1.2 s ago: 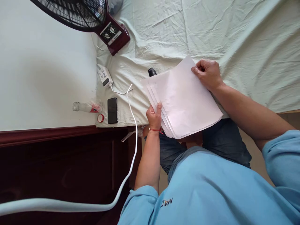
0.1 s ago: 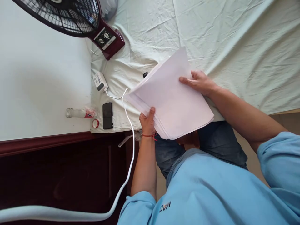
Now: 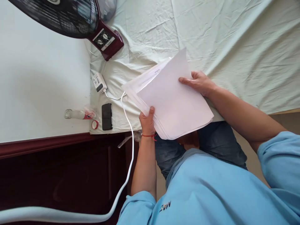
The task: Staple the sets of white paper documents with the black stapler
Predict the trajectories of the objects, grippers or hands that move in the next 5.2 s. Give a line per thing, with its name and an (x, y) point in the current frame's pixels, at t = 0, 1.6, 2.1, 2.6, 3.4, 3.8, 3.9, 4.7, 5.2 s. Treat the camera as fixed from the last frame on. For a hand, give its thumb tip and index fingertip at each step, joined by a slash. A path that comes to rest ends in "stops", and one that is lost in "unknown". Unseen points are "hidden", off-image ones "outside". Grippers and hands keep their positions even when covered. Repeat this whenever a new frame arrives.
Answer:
stack of white paper documents: (171, 97) (160, 79) (164, 101) (167, 90) (176, 124) (183, 124) (183, 124) (186, 113) (172, 101)
left hand: (154, 106)/(151, 104) (141, 101)/(133, 100) unknown
right hand: (177, 79)/(178, 79) (185, 71)/(193, 72) (183, 83)/(182, 80) (185, 68)/(189, 75) (185, 73)/(184, 69) (179, 106)/(176, 106) (178, 101)/(179, 102) (178, 94)/(185, 95) (175, 83)/(177, 83)

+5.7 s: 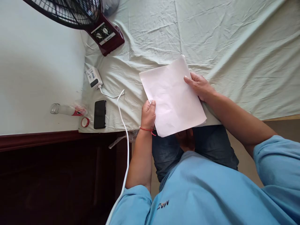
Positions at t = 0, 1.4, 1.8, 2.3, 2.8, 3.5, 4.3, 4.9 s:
stack of white paper documents: (172, 96) (187, 117) (185, 114) (184, 115) (182, 112) (180, 111) (185, 112) (175, 100)
left hand: (157, 98)/(158, 101) (166, 130)/(169, 132) (163, 126)/(166, 127) (163, 127)/(166, 129) (161, 124)/(162, 132) (151, 107)/(149, 99) (150, 101)/(141, 92) (156, 110)/(153, 118)
right hand: (181, 76)/(181, 78) (180, 89)/(183, 91) (181, 87)/(182, 89) (184, 85)/(184, 84) (184, 83)/(182, 80) (184, 83)/(182, 81) (180, 87)/(183, 88) (181, 75)/(182, 77)

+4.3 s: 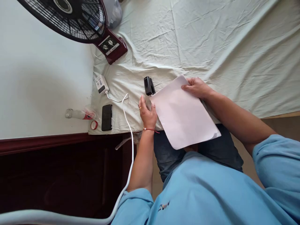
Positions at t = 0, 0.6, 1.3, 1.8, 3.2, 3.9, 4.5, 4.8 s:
stack of white paper documents: (184, 113) (174, 102) (172, 101) (170, 100) (174, 98) stops
left hand: (152, 104)/(143, 95) (157, 112)/(155, 120) (150, 110)/(152, 114) (147, 111)/(149, 114) (150, 110)/(149, 113) (153, 109)/(150, 110) (156, 112)/(152, 113) (156, 112)/(152, 112)
right hand: (178, 89)/(181, 90) (178, 78)/(180, 79) (177, 86)/(182, 83) (180, 85)/(183, 82) (181, 80)/(189, 79) (180, 81)/(186, 80) unknown

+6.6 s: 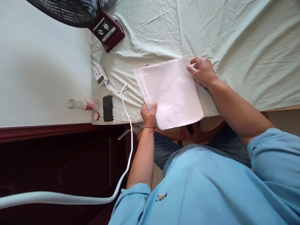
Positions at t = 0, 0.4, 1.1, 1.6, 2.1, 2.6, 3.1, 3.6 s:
right hand: (184, 67)/(188, 68) (184, 69)/(190, 72) (180, 64)/(189, 71) (184, 69)/(186, 66) (183, 76)/(186, 75) (180, 71)/(185, 74) stops

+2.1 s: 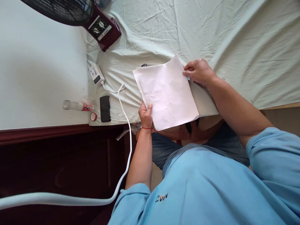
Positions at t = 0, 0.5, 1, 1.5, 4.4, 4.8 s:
stack of white paper documents: (166, 93) (166, 92) (166, 92) (165, 93) (162, 92) (188, 111)
left hand: (151, 102)/(152, 99) (153, 104)/(152, 100) (153, 104)/(153, 101) (152, 103)/(154, 100) (139, 101)/(141, 100) (161, 110)/(163, 115)
right hand: (181, 75)/(184, 74) (178, 70)/(183, 72) (179, 70)/(182, 73) (178, 72)/(182, 74) (181, 70)/(185, 73) (182, 82)/(182, 77)

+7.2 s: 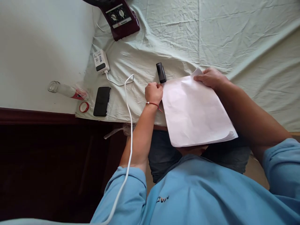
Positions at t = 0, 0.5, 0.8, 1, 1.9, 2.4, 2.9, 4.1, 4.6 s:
stack of white paper documents: (198, 111) (197, 107) (197, 108) (197, 108) (199, 111) (195, 103) (184, 101) (182, 100) (183, 98)
black stapler: (161, 72) (161, 72) (163, 68) (161, 67) (157, 70) (145, 61) stops
left hand: (160, 84)/(162, 90) (161, 85)/(163, 71) (163, 75)/(167, 67) (165, 76)/(167, 69) (165, 78)/(165, 69) (159, 75)/(164, 87) (166, 83)/(162, 90) (161, 86)/(162, 87) (159, 82)/(154, 82)
right hand: (191, 80)/(196, 80) (195, 75)/(200, 80) (195, 76)/(200, 80) (195, 75)/(200, 80) (199, 76)/(207, 82) (205, 68)/(211, 69) (202, 70)/(207, 74) (201, 69)/(207, 69) unknown

